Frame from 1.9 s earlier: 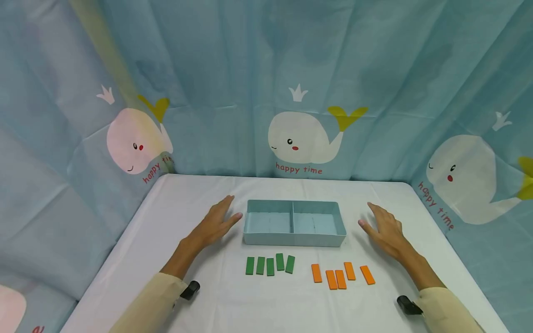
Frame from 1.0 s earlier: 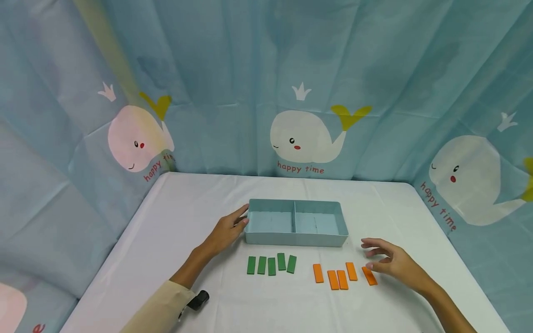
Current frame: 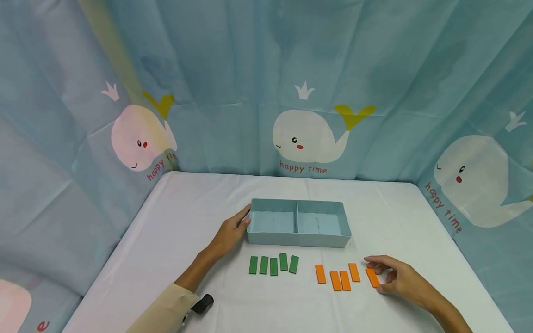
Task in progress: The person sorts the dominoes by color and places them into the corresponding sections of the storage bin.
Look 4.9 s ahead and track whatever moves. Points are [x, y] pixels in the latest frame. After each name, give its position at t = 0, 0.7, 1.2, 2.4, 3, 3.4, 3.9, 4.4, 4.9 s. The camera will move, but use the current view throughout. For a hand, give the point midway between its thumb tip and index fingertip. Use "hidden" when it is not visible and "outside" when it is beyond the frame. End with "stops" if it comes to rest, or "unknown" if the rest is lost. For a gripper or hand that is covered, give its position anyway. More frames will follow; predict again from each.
orange domino: [372, 277] [371, 272] [365, 264] [332, 235] [319, 225] [313, 221] [304, 218] [292, 218] [284, 218]
right hand: [367, 278] [364, 271] [360, 263] [328, 233] [314, 223] [308, 219] [300, 216] [286, 216] [277, 216]

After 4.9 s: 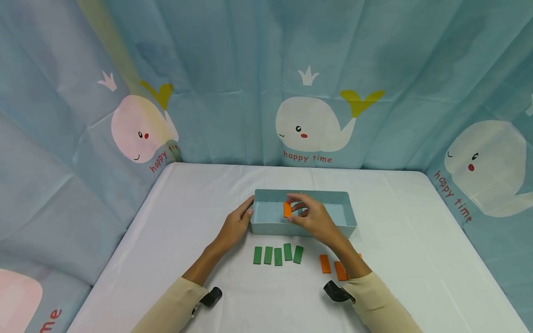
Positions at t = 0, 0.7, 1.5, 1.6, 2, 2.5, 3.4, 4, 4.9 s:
orange domino: [287, 210] [279, 208] [270, 207] [269, 207] [265, 209] [261, 213] stops
right hand: [281, 208] [272, 206] [262, 205] [261, 206] [258, 207] [255, 207] [264, 209] [283, 217] [308, 236]

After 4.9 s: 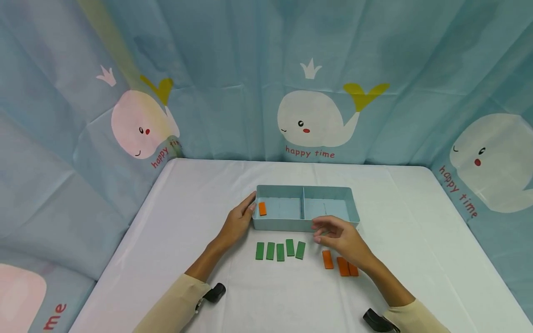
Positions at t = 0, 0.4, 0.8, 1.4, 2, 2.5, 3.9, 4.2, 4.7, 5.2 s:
orange domino: [363, 258] [363, 258] [363, 258] [363, 258] [361, 258] [361, 258] [339, 248] [330, 244] [318, 241] [305, 238]
right hand: [310, 232] [324, 236] [336, 240] [355, 248] [356, 256] [356, 257] [336, 248] [327, 245] [314, 242] [300, 239]

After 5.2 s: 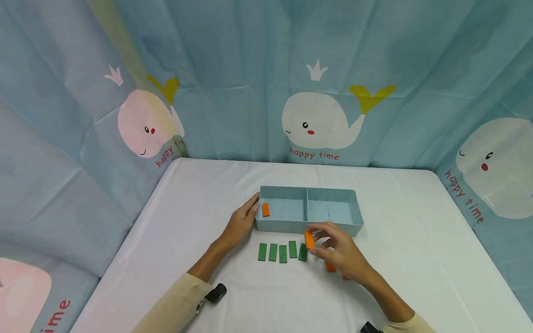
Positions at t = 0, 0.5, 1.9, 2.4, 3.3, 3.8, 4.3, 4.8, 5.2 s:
orange domino: [309, 240] [304, 236] [290, 216] [288, 211] [280, 206] [277, 208] [275, 208] [273, 209] [270, 210]
right hand: [303, 240] [299, 237] [285, 216] [282, 211] [275, 205] [270, 206] stops

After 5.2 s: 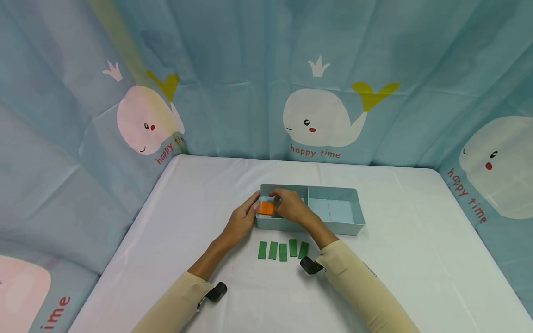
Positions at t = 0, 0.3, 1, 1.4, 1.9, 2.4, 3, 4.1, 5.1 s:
right hand: [266, 204] [266, 204] [269, 200] [273, 200] [279, 204] [287, 209] [298, 218] [323, 235] [345, 254]

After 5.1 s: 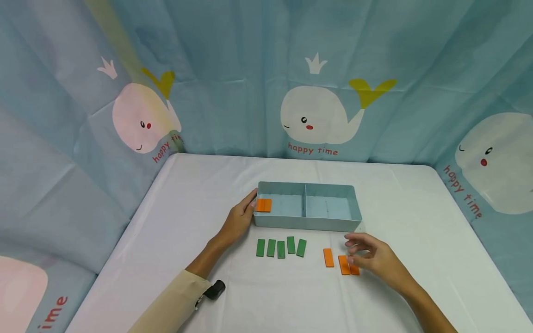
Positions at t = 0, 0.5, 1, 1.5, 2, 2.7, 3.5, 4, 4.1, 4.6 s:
orange domino: [354, 267] [354, 267] [354, 265] [353, 263] [351, 260] [344, 251] [328, 233] [318, 228] [317, 226] [312, 220]
right hand: [343, 251] [347, 261] [347, 265] [347, 262] [345, 258] [340, 249] [325, 233] [315, 227] [313, 226] [309, 220]

